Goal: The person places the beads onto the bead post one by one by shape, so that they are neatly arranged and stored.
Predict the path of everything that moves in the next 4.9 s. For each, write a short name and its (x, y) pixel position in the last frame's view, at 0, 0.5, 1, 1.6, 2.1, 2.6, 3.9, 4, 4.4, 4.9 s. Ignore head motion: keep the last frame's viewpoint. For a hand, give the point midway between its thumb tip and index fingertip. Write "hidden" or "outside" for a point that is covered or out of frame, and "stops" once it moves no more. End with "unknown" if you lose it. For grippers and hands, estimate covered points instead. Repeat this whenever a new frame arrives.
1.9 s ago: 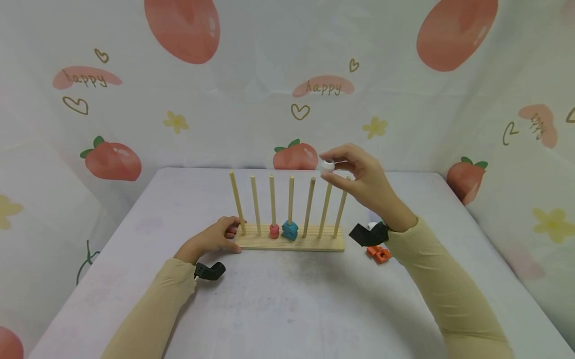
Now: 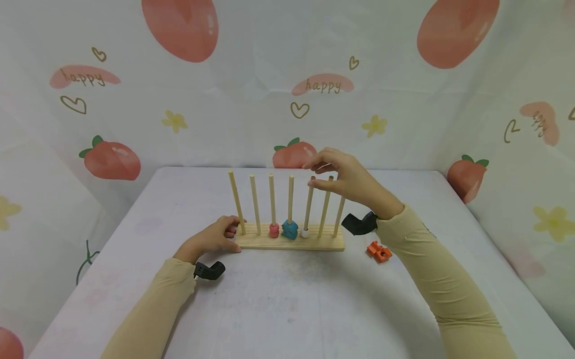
green bead: (385, 226) (385, 226) (385, 226) (385, 226) (385, 226) (385, 227) (387, 207) (387, 203) (387, 194) (382, 184)
right hand: (306, 178) (306, 177) (337, 170) (375, 193) (379, 209) (379, 221) (384, 210) (384, 206) (384, 194) (379, 184)

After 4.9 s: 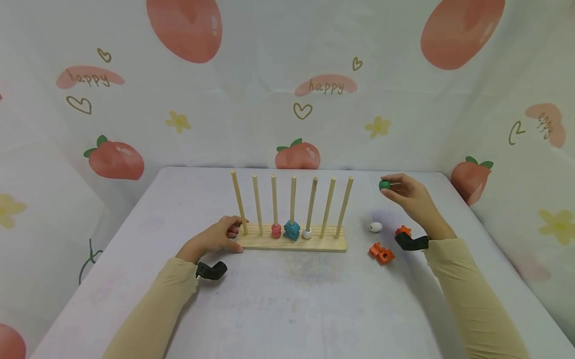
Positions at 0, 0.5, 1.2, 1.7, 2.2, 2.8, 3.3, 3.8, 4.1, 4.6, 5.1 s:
green bead: (385, 185) (379, 178) (360, 174) (335, 171) (321, 168) (317, 171) (316, 175) (308, 227) stops
right hand: (381, 186) (376, 178) (357, 176) (330, 174) (316, 171) (312, 175) (311, 178) (311, 178) (316, 176) (347, 168) (374, 172)

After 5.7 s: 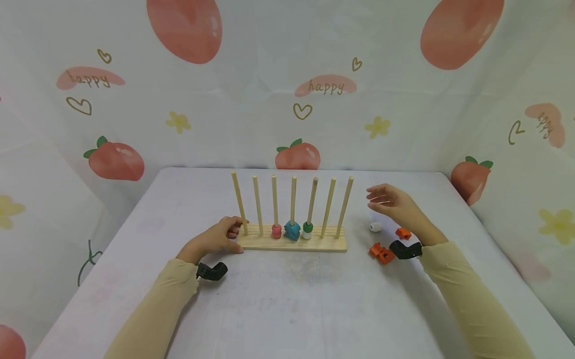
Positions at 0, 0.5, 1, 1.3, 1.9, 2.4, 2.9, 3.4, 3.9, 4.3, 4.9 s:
white bead: (376, 227) (376, 227) (376, 227) (375, 228) (370, 216) (367, 202) (367, 179) (357, 164) (324, 164) (317, 170) (316, 174)
right hand: (367, 198) (368, 216) (371, 227) (371, 231) (367, 220) (361, 203) (363, 179) (353, 165) (321, 165) (313, 171) (311, 174)

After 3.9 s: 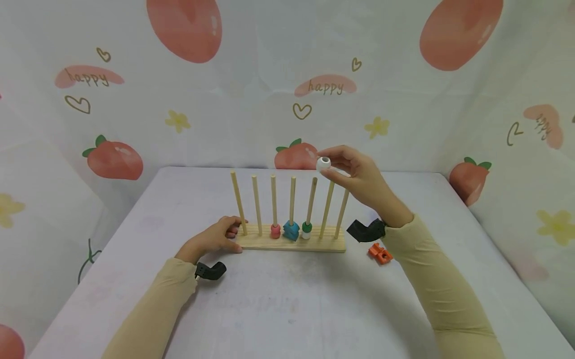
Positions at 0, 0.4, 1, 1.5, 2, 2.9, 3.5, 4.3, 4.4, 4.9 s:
white bead: (323, 165) (316, 170) (316, 174) (308, 222) stops
right hand: (320, 165) (312, 171) (310, 174) unknown

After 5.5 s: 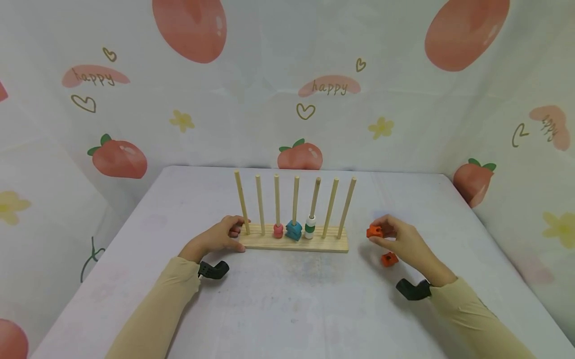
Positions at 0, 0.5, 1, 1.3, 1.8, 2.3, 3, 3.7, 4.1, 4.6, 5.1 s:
orange star bead: (375, 232) (373, 220) (373, 203) (369, 189) (354, 178) (343, 171) (339, 176) (331, 204) (324, 234) stops
right hand: (371, 236) (368, 224) (368, 206) (366, 192) (350, 182) (339, 173) (335, 175) (334, 176) (335, 176) (347, 179) (370, 197)

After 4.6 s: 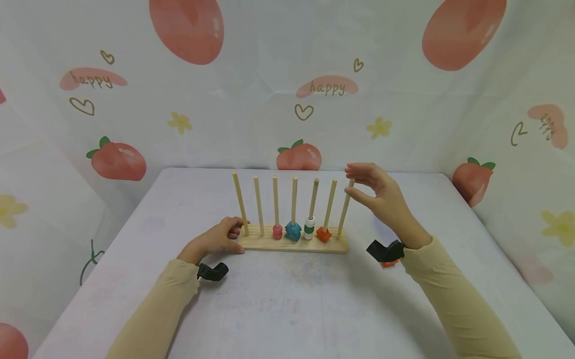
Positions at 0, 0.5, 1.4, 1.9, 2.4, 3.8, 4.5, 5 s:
orange star bead: (389, 263) (389, 263) (389, 263) (388, 260) (388, 259) (372, 240) (361, 224) (361, 202)
right hand: (346, 180) (368, 198) (380, 249) (383, 261) (385, 263) (369, 247) (360, 228) (359, 204)

